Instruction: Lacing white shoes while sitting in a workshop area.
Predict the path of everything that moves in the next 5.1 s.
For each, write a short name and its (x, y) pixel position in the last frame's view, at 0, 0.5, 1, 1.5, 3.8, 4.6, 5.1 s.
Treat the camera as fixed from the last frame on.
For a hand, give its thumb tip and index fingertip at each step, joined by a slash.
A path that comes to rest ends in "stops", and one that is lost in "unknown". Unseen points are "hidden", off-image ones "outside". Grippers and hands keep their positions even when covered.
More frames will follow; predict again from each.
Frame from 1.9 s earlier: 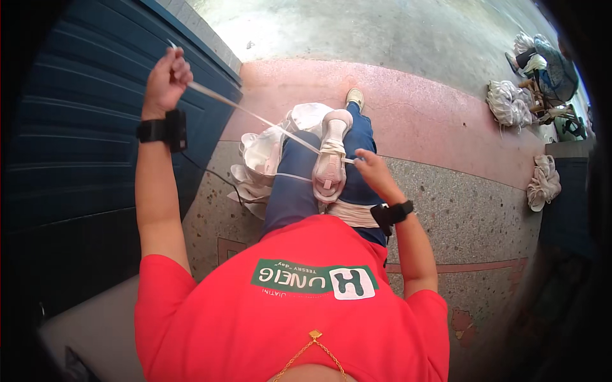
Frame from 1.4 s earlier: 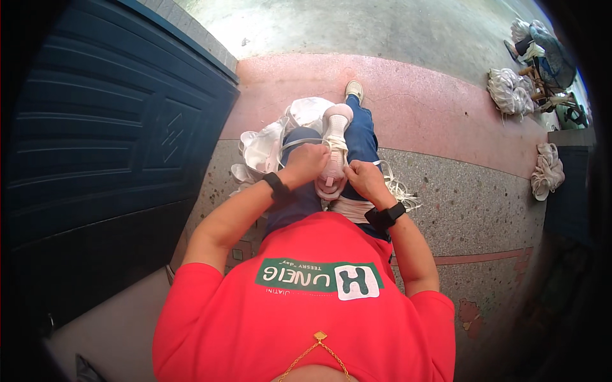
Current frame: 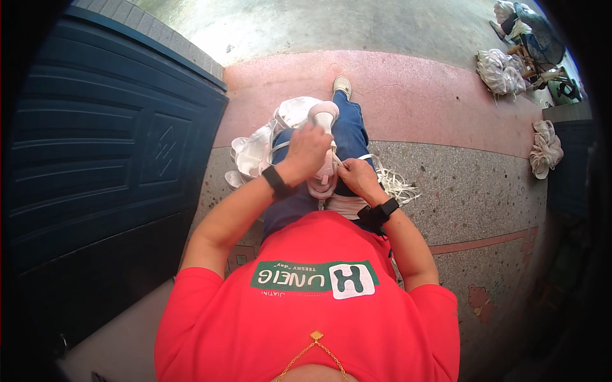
white and pink shoe upper: (325, 155) (321, 159) (322, 157) (324, 151) (320, 151) (318, 151) (314, 148)
white shoelace: (335, 153) (334, 157) (331, 151) (331, 148) (318, 134) (318, 139) (314, 148)
left hand: (329, 151)/(326, 147) (334, 140)/(331, 138) (338, 146)/(343, 140) (319, 148)/(315, 146) (264, 21)/(275, 22) (313, 150)/(314, 128) (179, 182)/(180, 171)
right hand: (339, 168)/(343, 170) (338, 167)/(342, 172) (329, 164)/(336, 170) (359, 178)/(365, 182) (333, 151)/(333, 149) (327, 149)/(325, 140) (436, 132)/(432, 133)

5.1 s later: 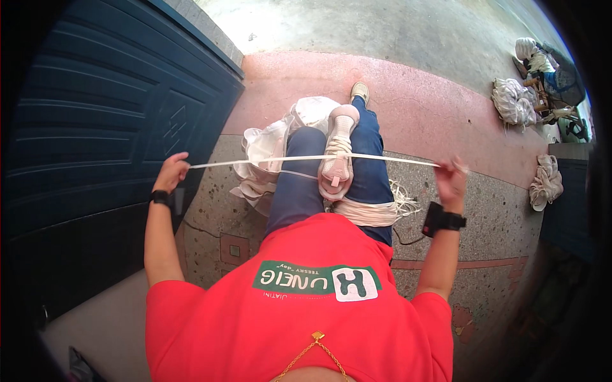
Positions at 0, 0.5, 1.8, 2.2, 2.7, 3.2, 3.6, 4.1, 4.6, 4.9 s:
left hand: (194, 161)/(196, 150) (319, 143)/(324, 138) (332, 141)/(327, 143) (332, 158)/(330, 153) (332, 157)/(330, 155) (325, 156)/(321, 154) (310, 149)/(303, 154) (290, 131)/(291, 141) (303, 166)/(304, 151) (308, 157)/(308, 156)
right hand: (454, 159)/(450, 160) (376, 161)/(375, 155) (372, 150)/(375, 148) (356, 153)/(358, 157) (351, 155)/(349, 145) (372, 151)/(371, 147) (393, 154)/(389, 153) (413, 146)/(407, 146) (375, 179)/(378, 171) (369, 170)/(369, 169)

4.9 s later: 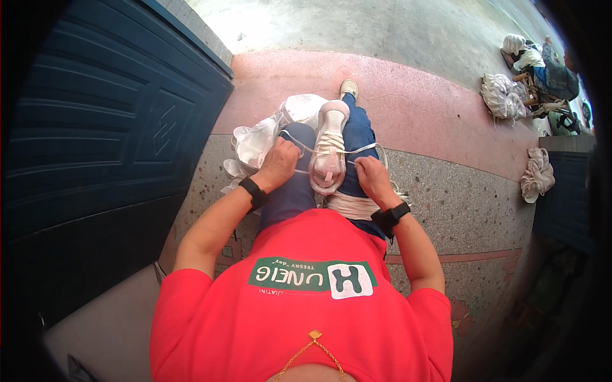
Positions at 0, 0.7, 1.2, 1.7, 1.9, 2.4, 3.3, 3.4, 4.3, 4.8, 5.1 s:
left hand: (297, 157)/(297, 156) (304, 154)/(305, 158) (305, 151)/(305, 155) (308, 148)/(308, 151) (314, 151)/(313, 153) (310, 161)/(303, 152) (301, 143)/(308, 134) (299, 141)/(302, 138) (324, 166)/(326, 161) (242, 90)/(250, 96) (278, 133)/(277, 139)
right hand: (357, 166)/(357, 166) (348, 160)/(347, 159) (343, 161)/(350, 158) (350, 159)/(349, 156) (345, 160)/(344, 158) (312, 179)/(309, 174) (320, 176)/(324, 173) (329, 187)/(332, 184) (430, 116)/(415, 117) (441, 111)/(432, 111) (360, 150)/(361, 141)

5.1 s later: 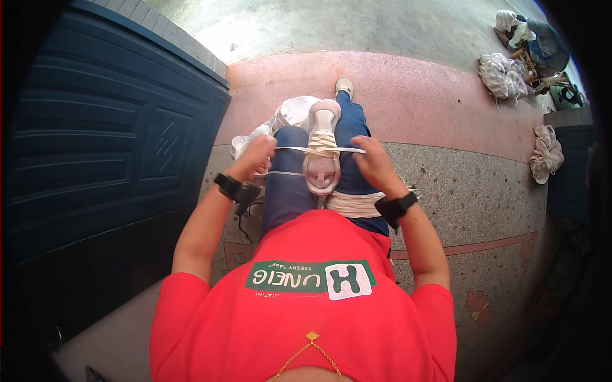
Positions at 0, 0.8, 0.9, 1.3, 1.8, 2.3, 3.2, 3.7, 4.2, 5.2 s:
white shoelace: hidden hidden hidden hidden hidden hidden hidden hidden (249, 133) (314, 173)
left hand: (273, 140)/(273, 147) (296, 160)/(296, 165) (298, 159)/(296, 162) (307, 159)/(303, 160) (305, 165)/(305, 162) (323, 169)/(324, 167) (312, 117)/(312, 116) (245, 146)/(242, 140) (230, 151)/(229, 151) (247, 181)/(251, 175)
right hand: (356, 150)/(357, 140) (407, 131)/(402, 121) (386, 144)/(382, 137) (351, 166)/(349, 165) (345, 167)/(345, 166) (343, 166)/(343, 166) (344, 200)/(348, 199) (338, 194)/(339, 191) (267, 141)/(256, 135) (250, 134)/(252, 137)

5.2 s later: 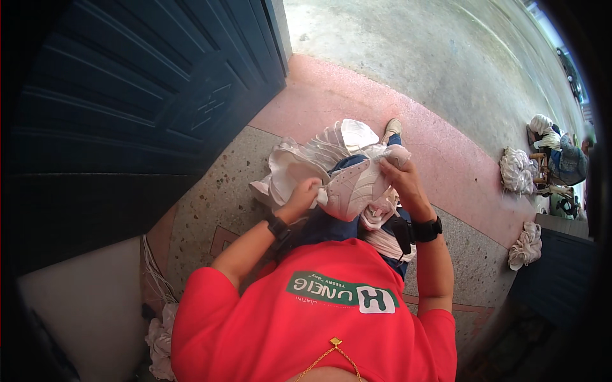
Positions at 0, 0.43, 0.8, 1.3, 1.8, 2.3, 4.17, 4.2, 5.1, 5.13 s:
white and pink shoe upper: (358, 184) (400, 197) (416, 194) (403, 202) (393, 200) (395, 188) stops
white shoelace: (421, 223) (419, 233) (420, 233) (468, 237) hidden hidden (421, 189) (422, 189) (425, 171) (424, 173)
stack of white shoe uppers: (290, 177) (300, 165) (423, 220) (423, 220) (423, 220) (423, 220) (326, 142) stops
left hand: (319, 189)/(321, 184) (329, 188)/(321, 188) (378, 212)/(390, 202) (378, 242)/(388, 232) (375, 243)/(381, 237) (380, 230)/(383, 228) (302, 109)/(301, 107) (306, 108)/(305, 107) (382, 196)/(373, 191) (385, 199)/(376, 194)
right hand: (381, 163)/(375, 164) (431, 187)/(425, 181) (444, 178)/(439, 171) (497, 229)/(495, 226) (394, 217)/(384, 215) (400, 216)/(404, 216) (380, 185)/(378, 177) (381, 183)/(379, 177) (407, 178)/(411, 184) (403, 187)/(408, 193)

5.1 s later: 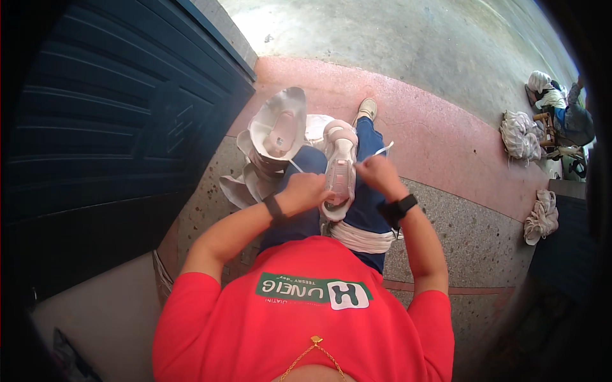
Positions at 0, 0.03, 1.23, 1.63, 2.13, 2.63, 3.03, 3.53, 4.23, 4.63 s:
white and pink shoe upper: (339, 172) (340, 173) (348, 179) stops
white shoelace: (381, 151) (380, 154) (376, 186) (386, 219) (375, 202) (397, 197) stops
left hand: (323, 187)/(314, 182) (329, 190)/(319, 186) (354, 205)/(358, 209) (357, 229)/(357, 229) (346, 203)/(347, 200) (349, 193)/(349, 188) (354, 169)/(348, 164) stops
right hand: (357, 162)/(367, 169) (354, 173)/(364, 179) (348, 226)/(343, 223) (425, 181)/(415, 175) (376, 184)/(371, 184) (364, 174)/(364, 175) stops

